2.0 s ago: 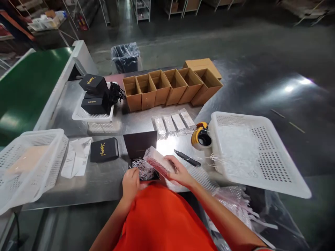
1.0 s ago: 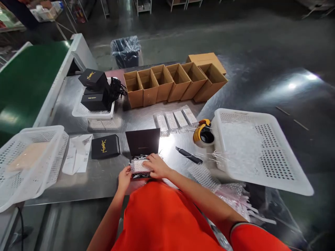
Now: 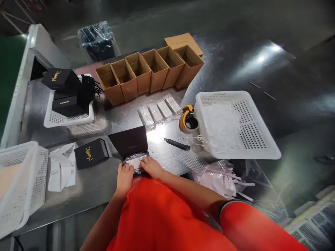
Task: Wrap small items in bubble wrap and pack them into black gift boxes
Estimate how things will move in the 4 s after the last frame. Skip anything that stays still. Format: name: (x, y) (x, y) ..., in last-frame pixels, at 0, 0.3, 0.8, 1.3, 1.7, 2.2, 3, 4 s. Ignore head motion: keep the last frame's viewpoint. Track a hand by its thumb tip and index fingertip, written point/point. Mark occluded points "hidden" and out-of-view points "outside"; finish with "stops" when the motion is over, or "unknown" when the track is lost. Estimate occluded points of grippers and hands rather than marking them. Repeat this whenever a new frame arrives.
black gift box with gold logo: (131, 150) (131, 149) (130, 149) (132, 148) (127, 146) (130, 147) (131, 149) (137, 166)
left hand: (133, 172)/(132, 170) (134, 169)/(133, 163) (132, 168)/(133, 162) (132, 169)/(133, 161) (131, 168)/(131, 164) (136, 167)/(136, 156) (131, 164)/(130, 158) unknown
right hand: (143, 167)/(142, 167) (146, 167)/(144, 166) (144, 160)/(143, 162) (148, 146)/(146, 148) (130, 160)/(130, 157) (150, 167)/(150, 167) (146, 170)/(147, 171) (153, 171)/(147, 158)

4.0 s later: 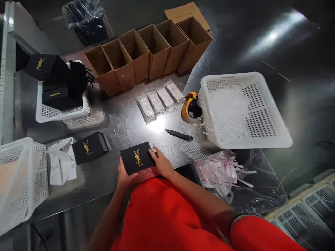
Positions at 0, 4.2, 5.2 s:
black gift box with gold logo: (138, 158) (106, 138) (106, 138)
black gift box with gold logo: (59, 96) (175, 166) (194, 153)

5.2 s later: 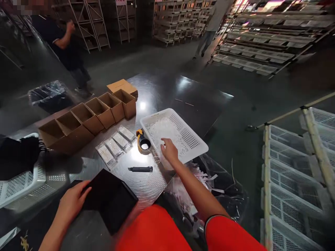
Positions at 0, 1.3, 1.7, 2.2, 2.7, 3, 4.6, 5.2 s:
black gift box with gold logo: (110, 199) (106, 196) (101, 196) (100, 197) (100, 194) (97, 193) (98, 203) (99, 205)
bunch of white shredded paper: hidden (189, 102) (129, 162) (107, 200) (107, 196) (102, 200) hidden (102, 204)
left hand: (89, 187)/(92, 183) (80, 188)/(82, 186) (79, 186)/(81, 185) (76, 195)/(73, 190) (79, 193)/(80, 197) (78, 191)/(79, 196) (72, 207)/(76, 210) (70, 209)/(73, 208)
right hand: (160, 147)/(159, 141) (210, 60)/(200, 69) (119, 189)/(117, 191) (127, 183)/(118, 175) (126, 167)/(124, 169) (108, 197)/(102, 199) unknown

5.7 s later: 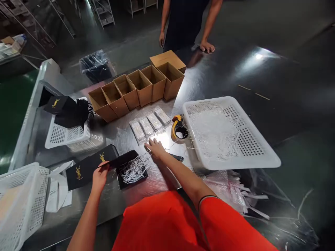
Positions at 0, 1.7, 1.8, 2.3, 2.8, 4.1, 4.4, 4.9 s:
bunch of white shredded paper: (133, 170) (133, 170) (133, 170) (133, 170) (132, 176) (130, 177) (130, 177) (133, 176)
left hand: (110, 164)/(109, 164) (110, 161)/(111, 163) (111, 161)/(111, 164) (110, 167)/(111, 171) (111, 168)/(111, 172) (112, 167)/(113, 169) stops
right hand: (154, 154)/(146, 145) (146, 165)/(140, 158) (147, 170)/(141, 161) (146, 180)/(148, 175) (132, 181)/(129, 182) (145, 162)/(141, 156) (146, 161)/(142, 162) (127, 184)/(122, 182)

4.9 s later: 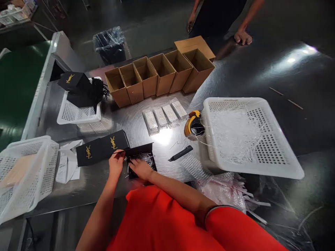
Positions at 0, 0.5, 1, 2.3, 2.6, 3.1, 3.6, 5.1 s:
bubble-wrapped small item: (151, 121) (151, 121) (145, 122) (135, 165) (135, 166) (138, 166) (137, 167) hidden
right hand: (134, 169)/(130, 167) (150, 157)/(146, 160) (145, 130)/(146, 122) (144, 170)/(138, 164) (142, 169)/(138, 166) (136, 170)/(133, 164) (140, 163)/(141, 164) unknown

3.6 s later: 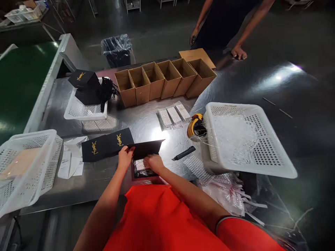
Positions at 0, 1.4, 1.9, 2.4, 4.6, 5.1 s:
black gift box with gold logo: (146, 159) hidden (152, 140) (133, 138) stops
black gift box with gold logo: (84, 79) (84, 79) (84, 79) (84, 79) (120, 139) (143, 165)
bubble-wrapped small item: (165, 118) (165, 118) (165, 118) (165, 118) hidden (164, 128)

